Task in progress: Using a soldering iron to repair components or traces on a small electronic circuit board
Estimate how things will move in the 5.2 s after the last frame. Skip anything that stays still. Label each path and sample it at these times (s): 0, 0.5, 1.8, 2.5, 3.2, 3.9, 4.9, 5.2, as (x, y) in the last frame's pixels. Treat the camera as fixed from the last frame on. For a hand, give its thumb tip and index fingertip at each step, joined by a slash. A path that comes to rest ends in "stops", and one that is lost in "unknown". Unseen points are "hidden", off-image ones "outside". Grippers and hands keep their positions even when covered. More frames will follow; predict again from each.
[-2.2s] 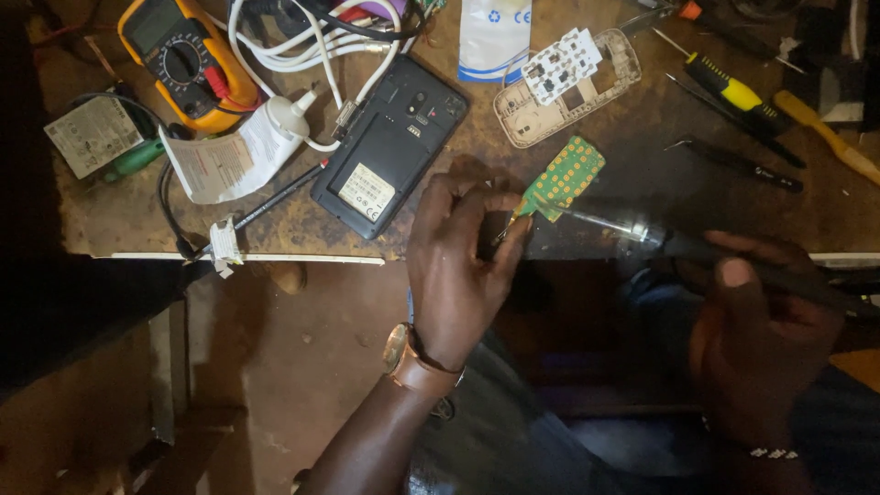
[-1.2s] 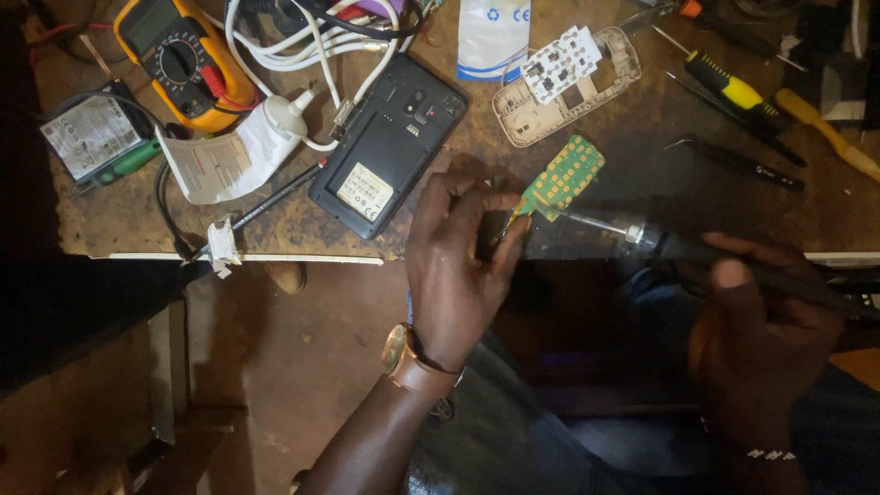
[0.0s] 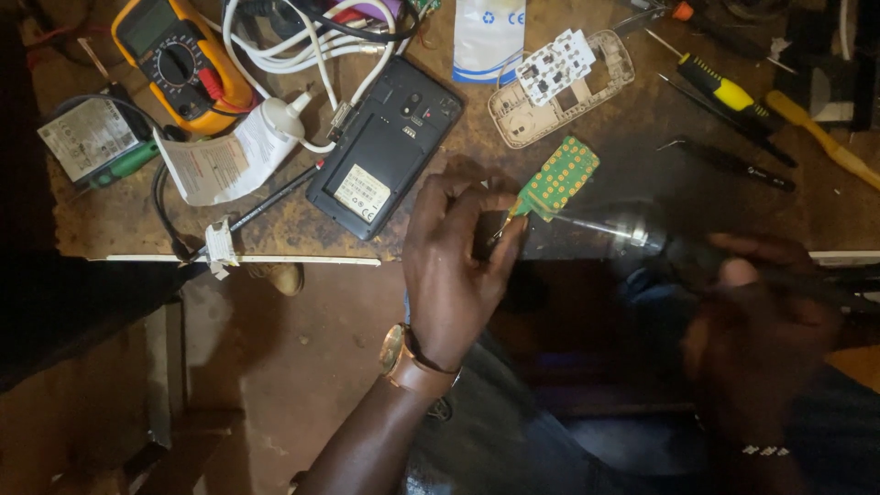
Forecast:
black-handled soldering iron: (681, 250) (681, 253) (678, 252) (676, 262) (752, 241) (779, 253) (758, 234) (764, 229)
small green circuit board: (560, 176) (560, 176) (560, 176) (558, 179) (582, 178) (580, 184) (585, 183) (591, 185)
left hand: (522, 214)/(511, 201) (523, 214)/(510, 199) (523, 213)/(509, 201) (522, 214)/(509, 202) (538, 217)/(525, 202) (535, 218)/(525, 208) (529, 213)/(526, 215) (542, 222)/(531, 211)
right hand: (725, 272)/(731, 255) (726, 268)/(725, 256) (725, 269)/(724, 256) (720, 273)/(716, 259) (817, 257)/(804, 247) (854, 267)/(824, 243) (825, 241)/(810, 231) (841, 232)/(789, 265)

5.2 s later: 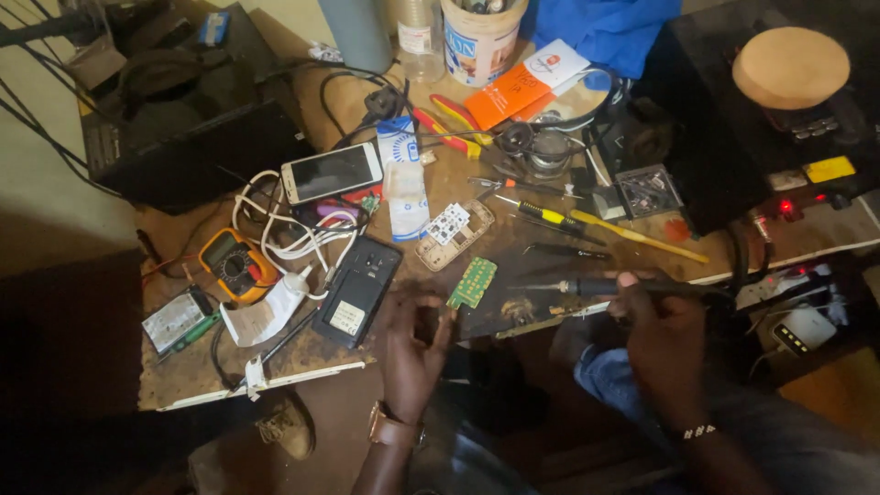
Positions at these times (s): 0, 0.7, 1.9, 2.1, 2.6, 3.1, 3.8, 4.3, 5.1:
black-handled soldering iron: (588, 286) (594, 289) (611, 291) (613, 291) (616, 290) (617, 289) (558, 301) (570, 292) (573, 298)
small green circuit board: (473, 282) (463, 277) (459, 286) (460, 286) (451, 285) (454, 285) (467, 285) stops
left hand: (452, 310)/(444, 305) (444, 304)/(445, 302) (448, 308)/(442, 289) (449, 306)/(441, 286) (432, 305)/(434, 302) (418, 313)/(413, 280) (453, 312)/(439, 302) (446, 325)/(437, 313) (436, 333)/(446, 300)
right hand: (625, 277)/(613, 304) (636, 280)/(618, 282) (665, 283)/(656, 287) (663, 282)/(656, 285) (671, 279)/(658, 287) (673, 279)/(660, 285) (597, 296)/(583, 295) (609, 283)/(602, 292) (615, 290)/(604, 295)

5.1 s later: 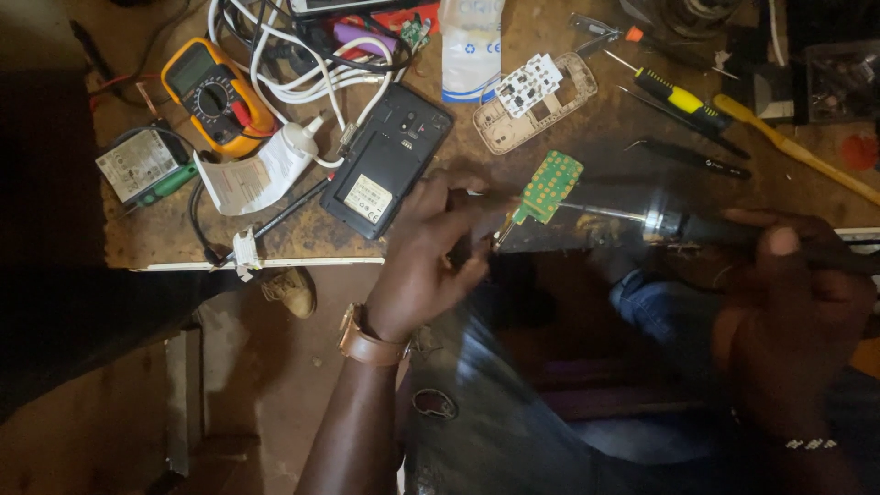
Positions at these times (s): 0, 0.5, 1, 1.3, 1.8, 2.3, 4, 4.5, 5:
black-handled soldering iron: (692, 228) (700, 217) (736, 169) (712, 178) (674, 185) (662, 202) hidden (758, 195) (708, 199)
left hand: (487, 242)/(513, 201) (519, 230)/(519, 213) (510, 196)/(514, 201) (496, 190)/(501, 191) (540, 245)/(505, 212) (516, 224)/(492, 221) (514, 220)/(494, 222) (536, 257)/(516, 218) (530, 234)/(504, 218)
right hand: (773, 229)/(745, 233) (791, 217)/(773, 259) (846, 169)/(819, 154) (787, 175)/(729, 173) (746, 170)/(714, 160) (732, 181)/(712, 183) unknown

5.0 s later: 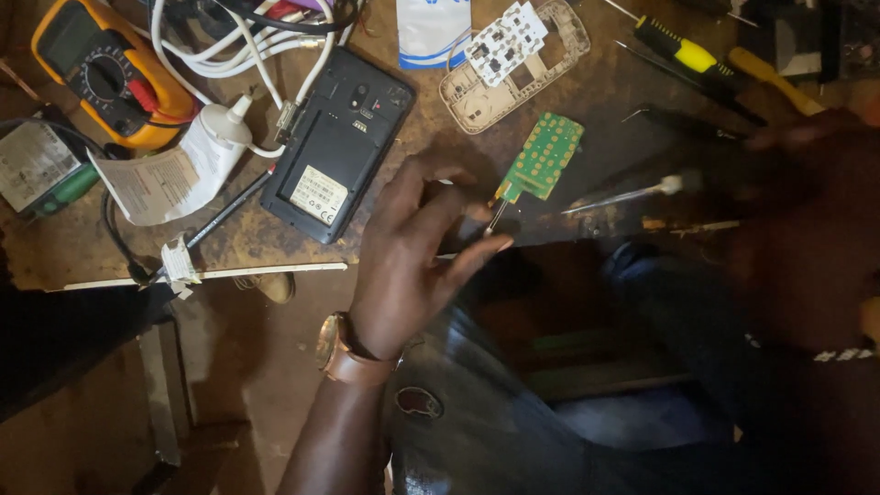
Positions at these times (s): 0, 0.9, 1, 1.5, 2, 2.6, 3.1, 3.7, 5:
black-handled soldering iron: (715, 173) (672, 179) (670, 178) (668, 178) (673, 177) (679, 179) (674, 182) (672, 181) (654, 185)
small green circuit board: (543, 155) (538, 151) (539, 150) (539, 151) (538, 152) (532, 169) (532, 170) (529, 168) (524, 172)
left hand: (512, 236)/(481, 216) (505, 232)/(471, 220) (506, 231)/(473, 219) (505, 231)/(472, 219) (504, 230)/(474, 224) (499, 261)/(473, 228) (491, 252)/(481, 240) (481, 225)/(473, 232) (469, 226)/(467, 231)
right hand: (815, 172)/(803, 146) (734, 147)/(744, 160) (734, 140)/(746, 164) (735, 140)/(738, 158) (750, 130)/(751, 161) (759, 146)/(761, 155) (749, 148)/(769, 146) (744, 150)/(760, 151) (712, 143)/(722, 168)

